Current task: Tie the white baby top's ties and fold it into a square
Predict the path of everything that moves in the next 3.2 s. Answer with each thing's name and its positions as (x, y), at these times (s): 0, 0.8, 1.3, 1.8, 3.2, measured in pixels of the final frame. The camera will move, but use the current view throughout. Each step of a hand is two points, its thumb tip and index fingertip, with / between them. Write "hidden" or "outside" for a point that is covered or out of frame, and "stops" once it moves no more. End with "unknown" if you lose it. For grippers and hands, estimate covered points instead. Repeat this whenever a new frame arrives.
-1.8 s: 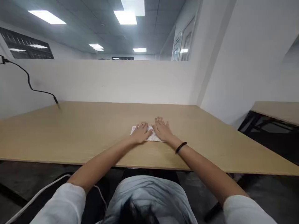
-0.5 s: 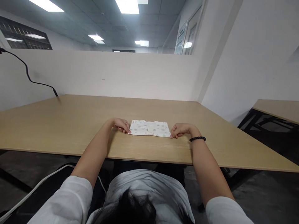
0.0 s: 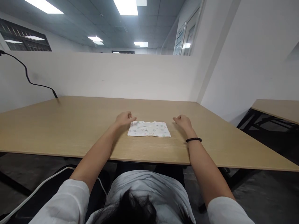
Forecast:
white patterned baby top: (149, 129) (148, 129) (148, 129) (148, 131) (152, 189)
left hand: (138, 121)/(133, 120) (133, 121)/(133, 123) (133, 119)/(132, 121) (139, 128)/(136, 125) (150, 187)/(156, 183)
right hand: (172, 121)/(174, 122) (164, 124)/(162, 125) (169, 119)/(167, 118) (157, 128)/(155, 124) (159, 182)/(153, 183)

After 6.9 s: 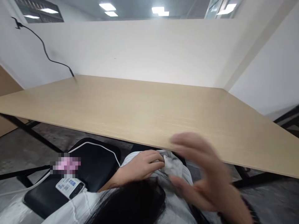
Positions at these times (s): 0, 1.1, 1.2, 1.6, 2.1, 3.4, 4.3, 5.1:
white patterned baby top: (169, 167) (176, 184) (177, 185) (177, 182) (176, 191) (165, 182) (163, 127) (159, 124)
left hand: (160, 167)/(166, 169) (157, 165)/(165, 163) (165, 179)/(174, 175) (165, 172)/(169, 168) (164, 178)/(170, 178) (143, 151)/(138, 152) (151, 101)/(144, 101) (132, 109)/(130, 107)
right hand: (176, 169)/(172, 150) (177, 168)/(178, 176) (175, 163)/(177, 173) (174, 162)/(174, 169) (180, 199)/(179, 196) (195, 170)/(195, 172) (187, 101)/(195, 107) (187, 114)/(194, 116)

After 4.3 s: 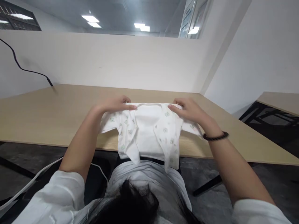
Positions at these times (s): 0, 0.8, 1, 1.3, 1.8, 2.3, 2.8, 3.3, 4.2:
left hand: (137, 108)/(130, 109) (120, 117)/(117, 115) (131, 110)/(129, 109) (145, 122)/(137, 122) (144, 109)/(142, 114) (146, 120)/(145, 119) stops
right hand: (168, 107)/(175, 111) (171, 117)/(178, 119) (163, 111)/(169, 113) (148, 126)/(156, 124) (155, 112)/(158, 116) (149, 126)/(155, 123) (154, 122)/(155, 121) (151, 119)/(151, 119) (149, 119)/(148, 120)

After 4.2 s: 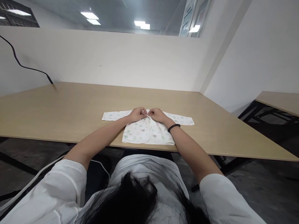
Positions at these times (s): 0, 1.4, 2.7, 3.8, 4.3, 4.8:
left hand: (147, 118)/(146, 115) (146, 116)/(147, 118) (149, 123)/(149, 123) (147, 122)/(145, 123) stops
right hand: (150, 116)/(148, 117) (152, 117)/(149, 117) (152, 122)/(153, 121) (146, 125)/(151, 122) (149, 123)/(152, 122) (150, 122)/(150, 122)

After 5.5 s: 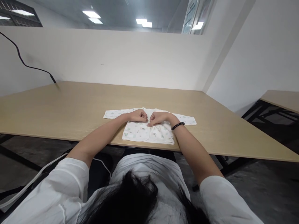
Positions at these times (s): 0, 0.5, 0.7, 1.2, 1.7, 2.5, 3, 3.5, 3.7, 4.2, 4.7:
left hand: (147, 123)/(140, 120) (150, 131)/(148, 129) (150, 131)/(147, 128) (149, 130)/(144, 127) (149, 131)/(144, 127) (150, 129)/(147, 128) (148, 131)/(147, 126) (148, 115)/(148, 109) (149, 117)/(149, 110) (149, 120)/(153, 115) (150, 120)/(153, 115)
right hand: (148, 128)/(156, 124) (153, 130)/(155, 127) (152, 129)/(154, 128) (151, 129)/(151, 128) (152, 129)/(151, 129) (151, 128)/(154, 128) (151, 130)/(154, 127) (153, 116)/(153, 115) (154, 112)/(154, 113) (148, 137)/(155, 132) (155, 136)/(156, 139)

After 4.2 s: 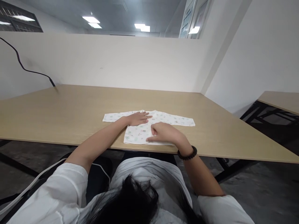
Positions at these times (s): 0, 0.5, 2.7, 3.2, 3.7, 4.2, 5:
white patterned baby top: (149, 127) (148, 127) (148, 117) (148, 120) (150, 122) stops
left hand: (149, 122)/(152, 118) (149, 123)/(152, 117) (117, 110)/(113, 112) (118, 121)/(120, 120) (117, 122)/(122, 123) (118, 114)/(120, 112) (135, 109)/(139, 105)
right hand: (147, 140)/(155, 135) (155, 139)/(156, 142) (172, 116)/(174, 120) (180, 124)/(182, 121) (188, 124)/(189, 123) (186, 112)/(186, 113) (155, 121)/(149, 117)

